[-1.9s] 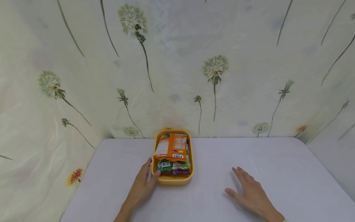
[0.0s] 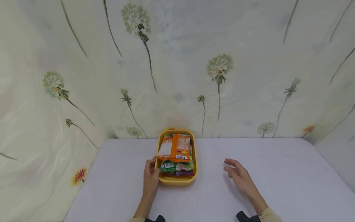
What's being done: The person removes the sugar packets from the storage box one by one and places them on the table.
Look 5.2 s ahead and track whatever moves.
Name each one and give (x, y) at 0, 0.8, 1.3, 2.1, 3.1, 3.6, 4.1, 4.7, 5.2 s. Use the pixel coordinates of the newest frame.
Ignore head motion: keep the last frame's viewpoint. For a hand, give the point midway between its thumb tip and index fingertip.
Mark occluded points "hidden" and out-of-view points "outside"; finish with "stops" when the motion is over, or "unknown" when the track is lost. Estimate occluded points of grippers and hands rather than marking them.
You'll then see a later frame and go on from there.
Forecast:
right hand: (230, 162) (218, 160) (211, 158) (205, 155) (197, 156) (196, 156) (195, 153) (195, 151) (193, 148)

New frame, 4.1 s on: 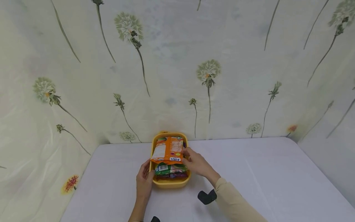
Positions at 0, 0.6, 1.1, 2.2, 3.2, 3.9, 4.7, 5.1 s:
orange candy packet: (168, 150) (168, 150) (167, 150) (167, 149) (169, 148) (171, 148) (174, 149) (177, 150)
right hand: (188, 154) (188, 152) (186, 149) (184, 143) (184, 141) (187, 141) (190, 142) (193, 143)

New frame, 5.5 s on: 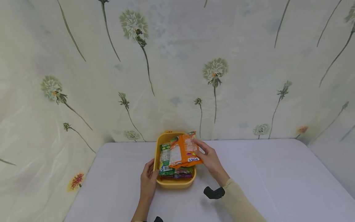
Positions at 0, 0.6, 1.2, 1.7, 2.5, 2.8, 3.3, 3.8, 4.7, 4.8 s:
orange candy packet: (184, 150) (186, 152) (188, 153) (188, 153) (189, 153) (190, 154) (191, 155) (193, 154) (198, 153) (199, 152)
right hand: (200, 143) (203, 145) (205, 146) (205, 146) (205, 147) (206, 147) (208, 147) (209, 147) (215, 145) (216, 144)

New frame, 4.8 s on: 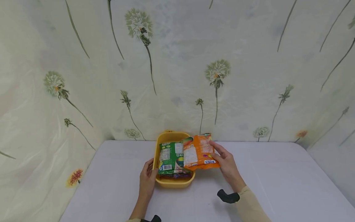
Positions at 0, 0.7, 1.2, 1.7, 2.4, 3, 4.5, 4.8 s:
orange candy packet: (199, 152) (207, 153) (211, 153) (211, 158) (210, 160) stops
right hand: (216, 145) (223, 146) (227, 147) (226, 151) (226, 153) (225, 154) (208, 147) (205, 150)

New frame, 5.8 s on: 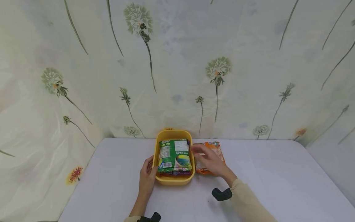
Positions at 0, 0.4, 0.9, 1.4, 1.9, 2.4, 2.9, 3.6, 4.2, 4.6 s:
right hand: (199, 150) (195, 149) (184, 148) (182, 147) (182, 149) (183, 151) (185, 148) (185, 147) stops

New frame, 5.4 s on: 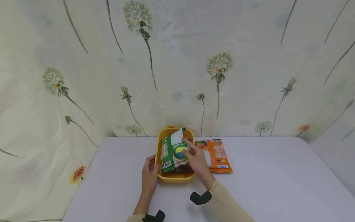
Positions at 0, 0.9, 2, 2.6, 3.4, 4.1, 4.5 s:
green candy packet: (175, 150) (178, 152) (186, 154) (191, 154) (192, 153) stops
right hand: (189, 143) (193, 144) (201, 144) (207, 144) (209, 145) (211, 145) (212, 145)

